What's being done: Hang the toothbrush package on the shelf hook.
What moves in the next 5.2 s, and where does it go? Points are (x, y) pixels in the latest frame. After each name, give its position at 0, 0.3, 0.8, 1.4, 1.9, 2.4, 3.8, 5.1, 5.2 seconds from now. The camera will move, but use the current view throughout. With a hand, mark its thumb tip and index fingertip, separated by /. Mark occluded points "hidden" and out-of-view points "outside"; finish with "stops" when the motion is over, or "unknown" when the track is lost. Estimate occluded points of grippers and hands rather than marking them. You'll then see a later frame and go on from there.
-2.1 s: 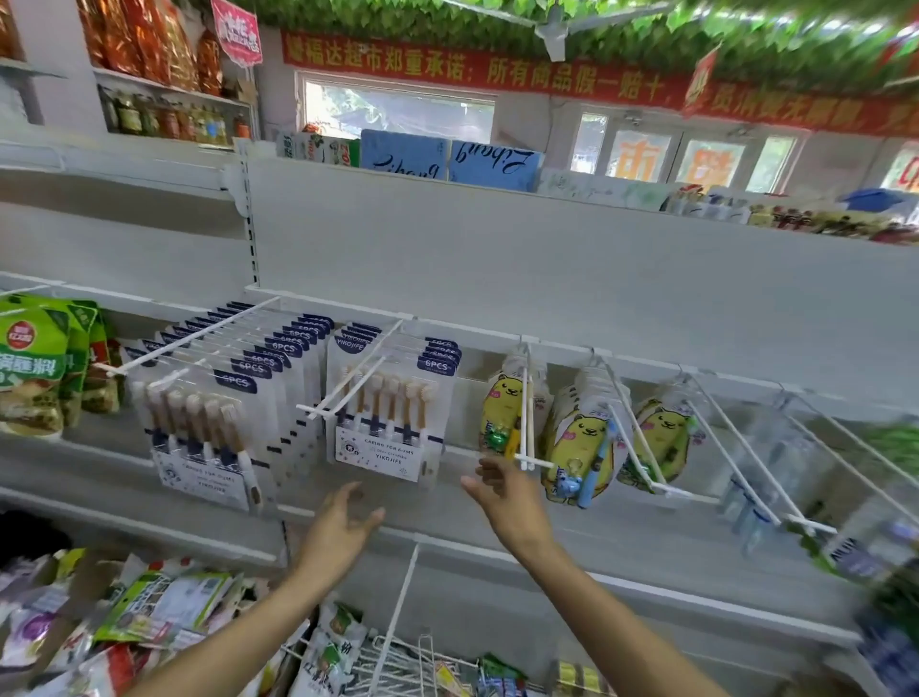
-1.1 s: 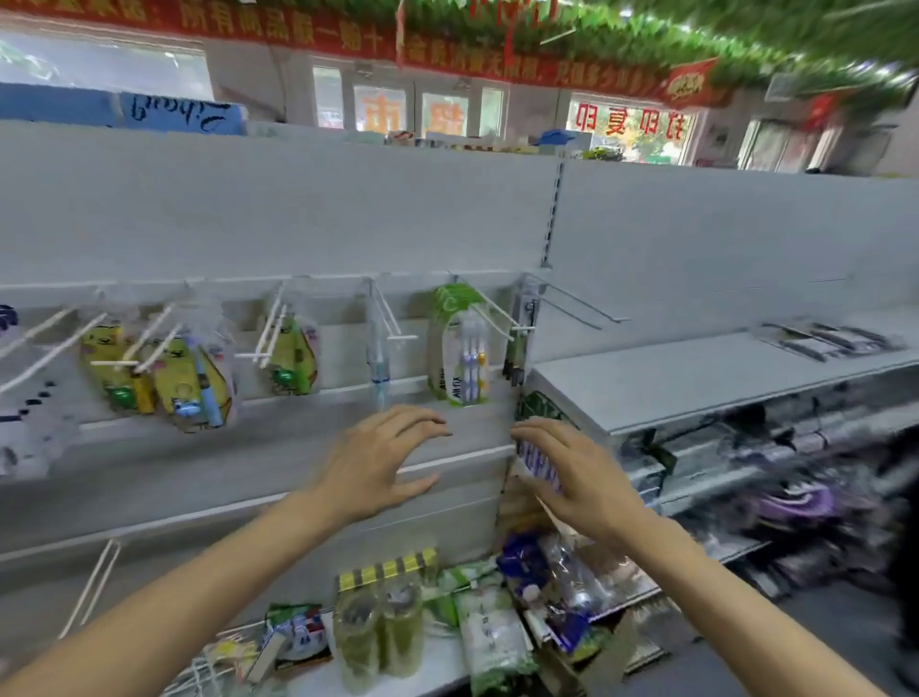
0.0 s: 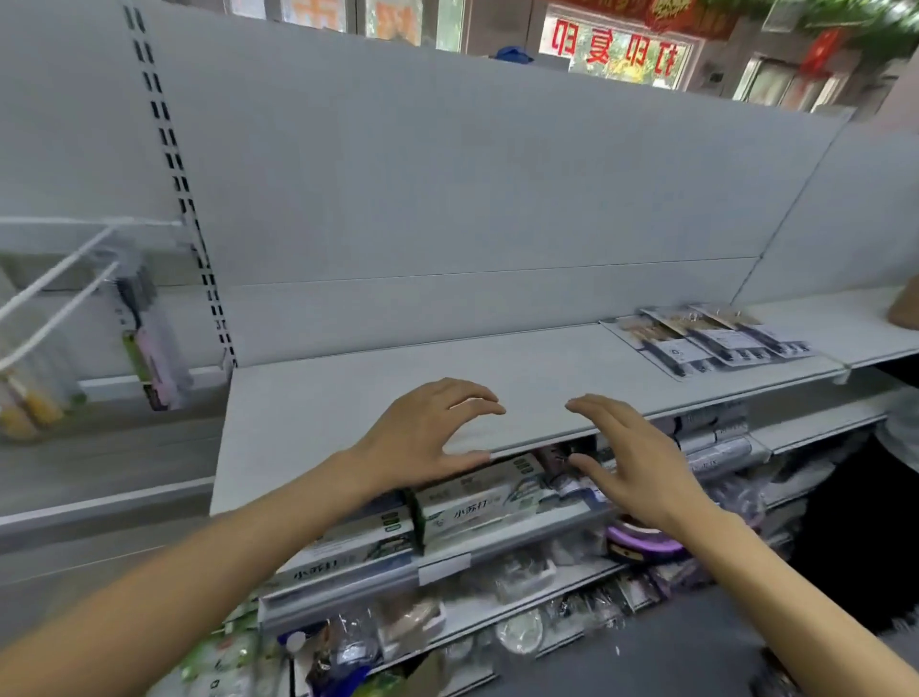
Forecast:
white and navy toothbrush six-pack: (663, 346) (663, 346) (669, 343) (635, 364) (615, 379) (612, 386) (359, 419) outside outside
white and navy toothbrush six-pack: (714, 338) (714, 338) (719, 332) (673, 344) (641, 365) (649, 364) (481, 390) outside outside
left hand: (492, 446)/(500, 407) (591, 400)/(592, 371) (670, 344)/(638, 323) (658, 360)/(627, 336) (639, 365)/(618, 357) (632, 372)/(608, 346) (342, 398)/(327, 375) outside unknown
right hand: (573, 454)/(570, 405) (661, 396)/(660, 360) (710, 361)/(715, 331) (691, 375)/(676, 363) (677, 351)/(677, 334) (682, 364)/(686, 351) (535, 394)/(531, 370) outside outside

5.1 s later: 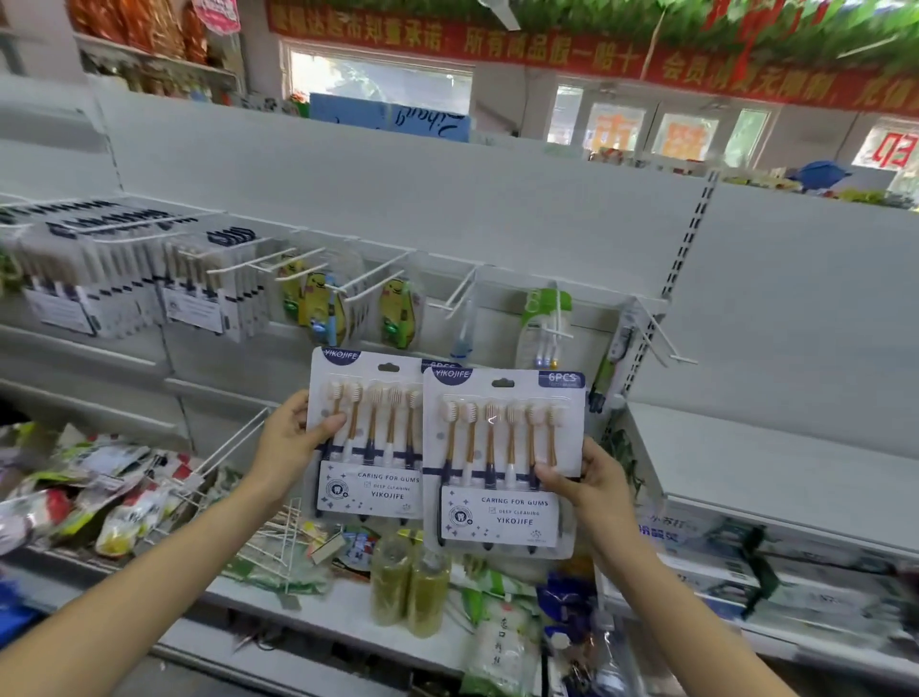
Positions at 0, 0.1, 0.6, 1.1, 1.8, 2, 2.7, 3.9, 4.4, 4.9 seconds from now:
white and navy toothbrush six-pack: (370, 437) (346, 427) (227, 381) (113, 323) (117, 292) (151, 283) (178, 279) hidden hidden hidden
white and navy toothbrush six-pack: (501, 458) (483, 447) (396, 419) (320, 394) (299, 394) (301, 397) (280, 405) (201, 342) (230, 331) (246, 326)
left hand: (343, 421)/(338, 397) (318, 411)/(314, 387) (188, 365)/(187, 348) (79, 304)/(78, 287) (89, 273)/(88, 257) (117, 266)/(125, 255) (145, 260)/(136, 250) (65, 345)/(68, 325) (120, 324)/(121, 321) (140, 307)/(144, 320)
right hand: (538, 470)/(544, 441) (512, 453)/(518, 427) (380, 406)/(386, 380) (242, 368)/(258, 349) (207, 357)/(223, 339) (212, 359)/(226, 339) (191, 357)/(206, 340) (124, 292)/(121, 277) (177, 283)/(177, 275) (203, 280)/(200, 275)

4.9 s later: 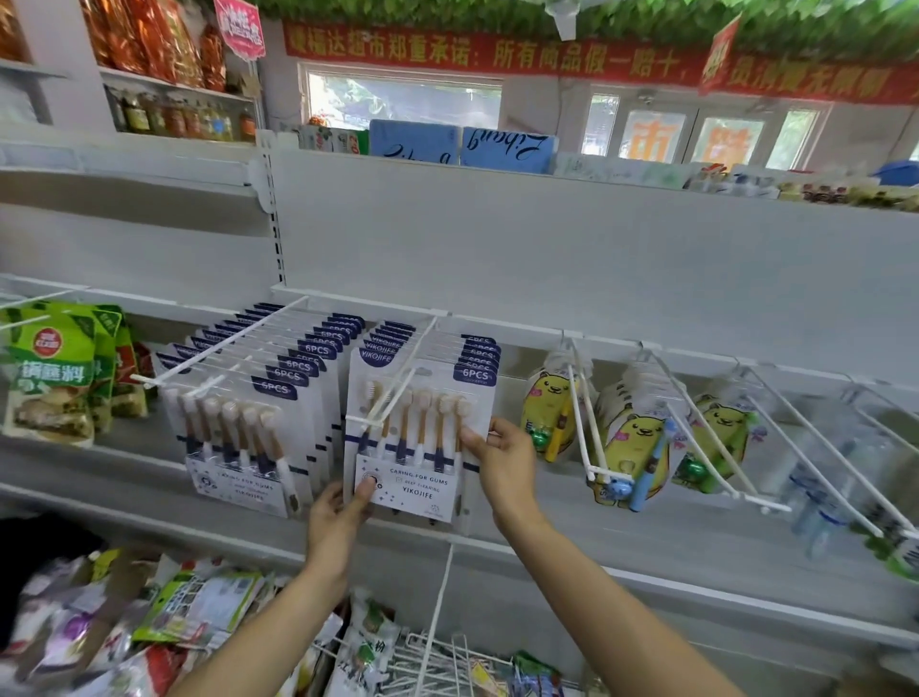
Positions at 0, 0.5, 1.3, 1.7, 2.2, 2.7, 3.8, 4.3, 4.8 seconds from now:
white and navy toothbrush six-pack: (416, 435) (439, 445) stops
left hand: (371, 477)/(343, 475) (454, 562)/(452, 517) outside outside outside outside outside outside outside
right hand: (465, 432)/(461, 423) (550, 537)/(556, 502) outside outside outside outside outside outside outside

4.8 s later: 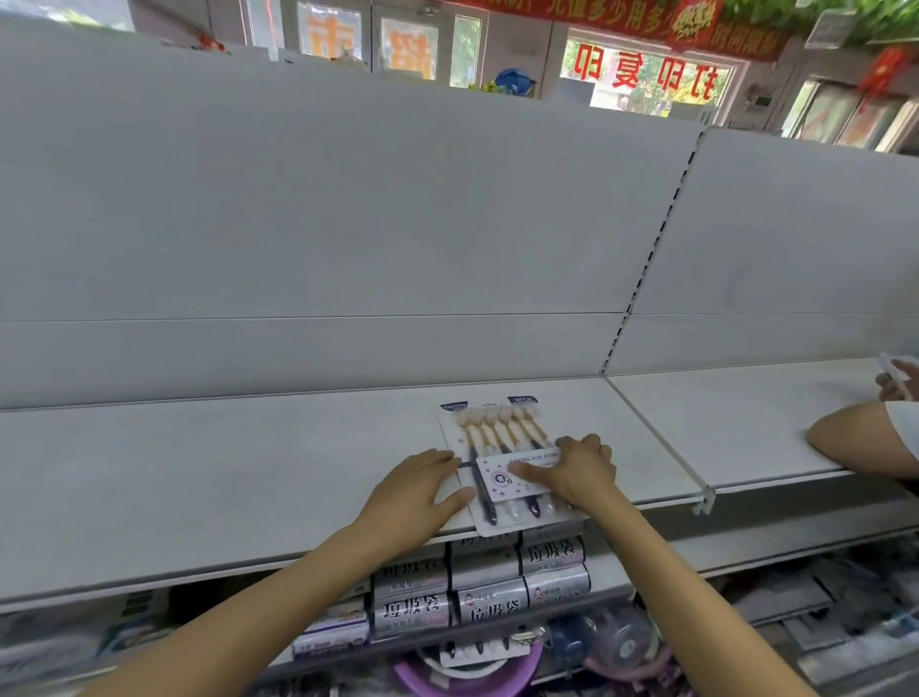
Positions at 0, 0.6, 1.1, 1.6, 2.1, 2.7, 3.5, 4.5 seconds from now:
white and navy toothbrush six-pack: (510, 463) (463, 474) (393, 484) (187, 475) outside hidden hidden hidden
left hand: (478, 488)/(462, 454) (423, 520)/(400, 441) (333, 551)/(291, 464) (83, 645)/(107, 574) outside unknown
right hand: (510, 464)/(558, 451) (483, 482)/(525, 454) (450, 443)/(452, 440) (278, 444)/(285, 437) outside outside unknown

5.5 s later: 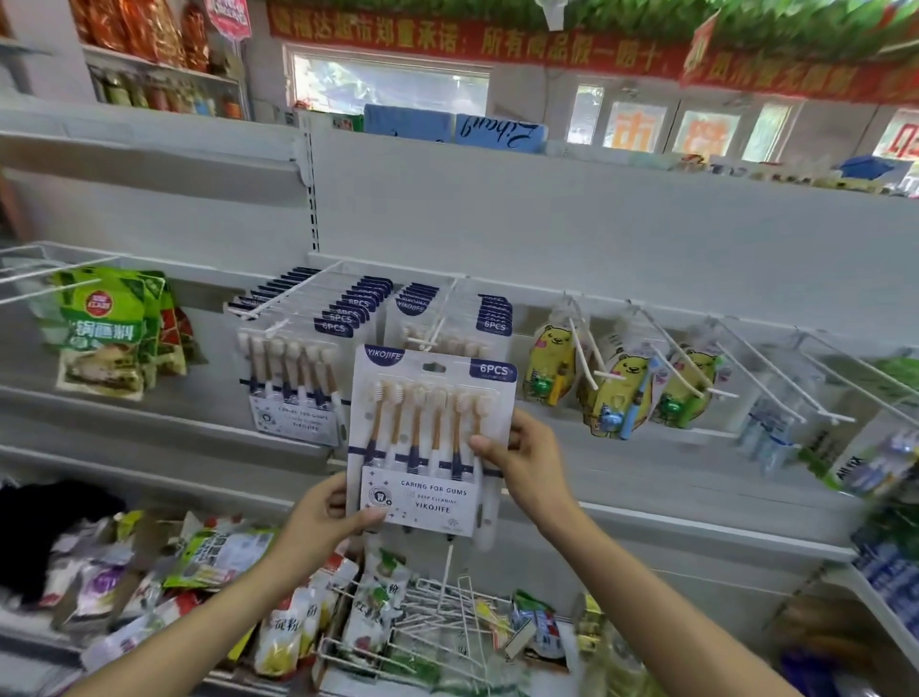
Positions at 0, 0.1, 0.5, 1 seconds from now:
white and navy toothbrush six-pack: (428, 441) (423, 436) (423, 419) (436, 397)
left hand: (383, 515)/(382, 486) (379, 510)/(377, 481) (380, 489)/(377, 462) (391, 445)/(373, 438)
right hand: (474, 441)/(474, 422) (467, 435)/(467, 415) (466, 416)/(469, 400) (475, 392)/(477, 382)

